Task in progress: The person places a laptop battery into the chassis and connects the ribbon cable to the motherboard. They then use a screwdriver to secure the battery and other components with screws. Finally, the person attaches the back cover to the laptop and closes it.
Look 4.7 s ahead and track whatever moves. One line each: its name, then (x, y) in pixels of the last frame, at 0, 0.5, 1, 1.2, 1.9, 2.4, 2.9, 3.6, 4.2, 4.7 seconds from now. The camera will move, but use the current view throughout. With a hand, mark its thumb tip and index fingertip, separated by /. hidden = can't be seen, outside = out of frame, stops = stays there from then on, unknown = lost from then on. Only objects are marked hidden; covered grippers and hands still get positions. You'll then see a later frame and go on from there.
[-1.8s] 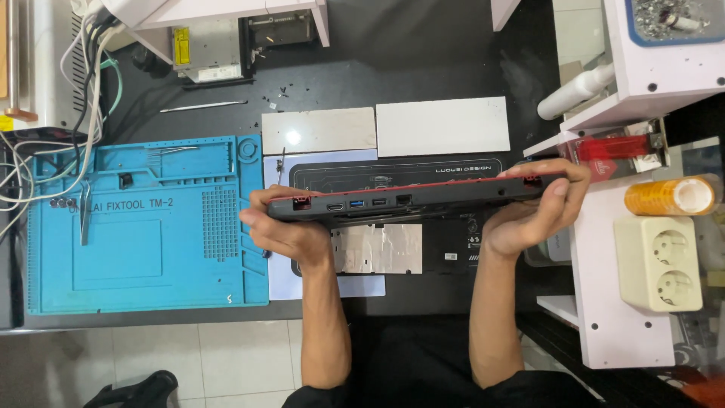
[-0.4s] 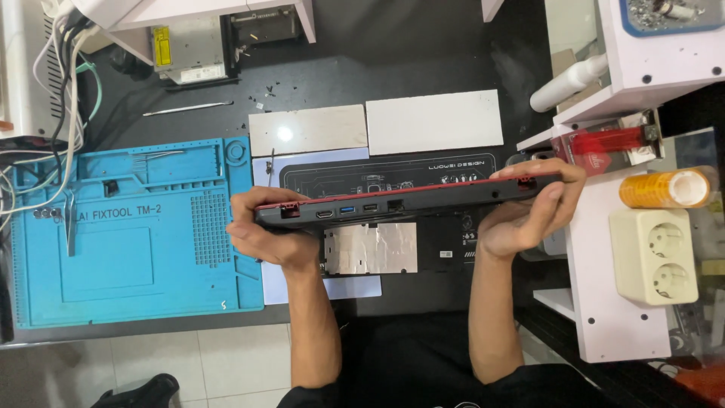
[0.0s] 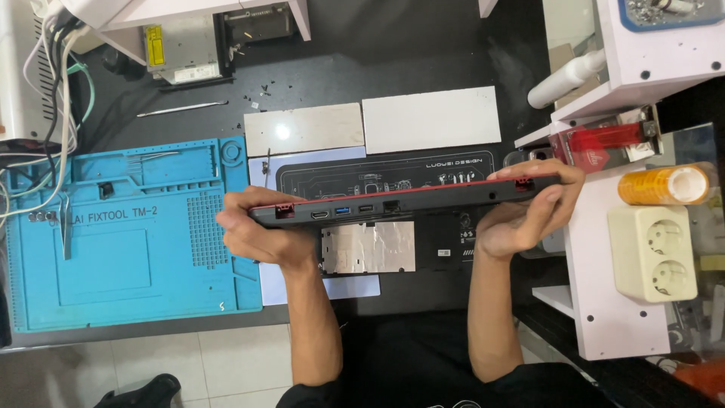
black laptop with red trim: (402, 205) (399, 202) (398, 201) (398, 198) (395, 182) (363, 164) (437, 165) (449, 173) (425, 176) (422, 177)
left hand: (219, 215)/(280, 205) (224, 229)/(283, 210) (241, 232)/(288, 208) (238, 231)/(284, 206) (236, 194)/(279, 193) (209, 71)/(251, 111) (451, 56)/(384, 135) (417, 97)/(381, 150) (233, 127)/(315, 149) (250, 160)/(312, 155)
right hand: (562, 187)/(535, 175) (557, 182)/(535, 167) (564, 191)/(534, 164) (562, 193)/(532, 167) (543, 173)/(546, 135) (502, 164)/(465, 168) (533, 158)/(508, 99) (586, 160)/(539, 126) (597, 167)/(553, 127) (598, 175)/(553, 132)

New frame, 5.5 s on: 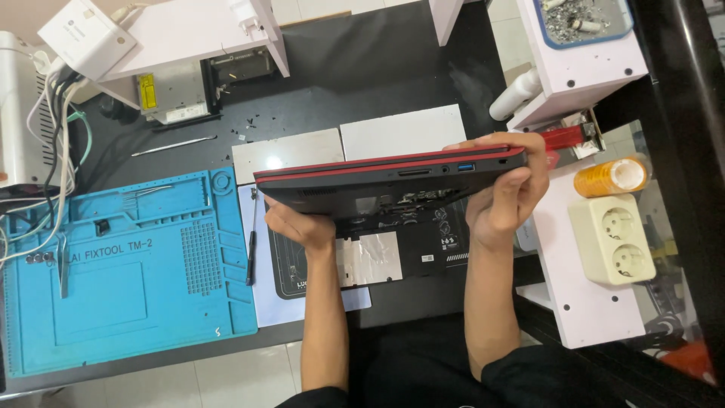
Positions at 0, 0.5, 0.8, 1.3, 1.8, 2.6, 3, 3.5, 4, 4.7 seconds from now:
black laptop with red trim: (387, 190) (387, 188) (385, 149) (366, 193) (371, 186) (364, 152) (340, 161) (400, 191) (418, 183) (419, 216)
black foil-lined back cover panel: (385, 256) (385, 256) (385, 256) (385, 256) (385, 256) (385, 256) (385, 256) (385, 256) (385, 256) (326, 260)
left hand: (290, 194)/(275, 182) (272, 197)/(315, 193) (229, 121)/(263, 142) (325, 121)/(314, 158) (208, 97)/(252, 134) (194, 166)/(236, 179) (235, 185)/(247, 165) (305, 208)/(313, 222) (296, 241)/(266, 230) (336, 270)/(321, 251)
right hand: (527, 174)/(496, 142) (521, 177)/(493, 144) (520, 181)/(505, 147) (466, 177)/(461, 158) (475, 166)/(470, 154) (487, 165)/(469, 151) (446, 225)/(440, 194) (448, 216)/(441, 195) (464, 209)/(458, 191) (464, 234)/(459, 214)

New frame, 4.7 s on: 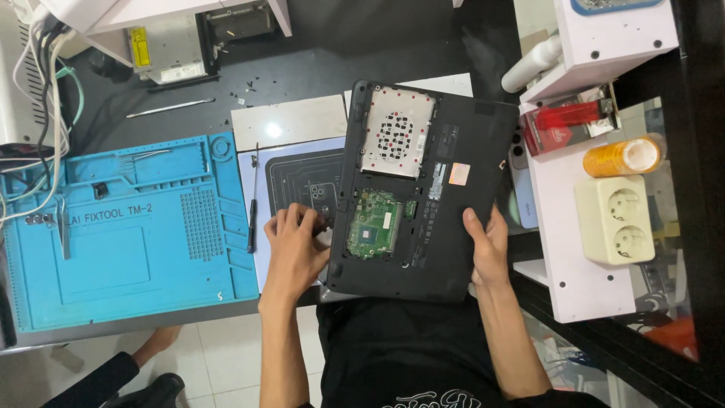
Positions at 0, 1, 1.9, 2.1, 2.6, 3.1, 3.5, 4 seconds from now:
black laptop with red trim: (421, 190) (399, 199) (392, 189) (376, 197) (358, 221) (384, 179) stops
black foil-lined back cover panel: (325, 232) (385, 172) (388, 160) stops
left hand: (335, 243)/(320, 223) (383, 229)/(377, 215) (318, 243)/(306, 233) (291, 240)/(287, 224) (263, 217)/(260, 205) (302, 191)/(290, 170) (322, 190)/(297, 168) (279, 183)/(276, 180)
right hand: (466, 210)/(462, 190) (434, 220)/(433, 201) (420, 228)/(422, 201) (407, 246)/(412, 211) (441, 205)/(447, 178) (455, 178)/(471, 153) stops

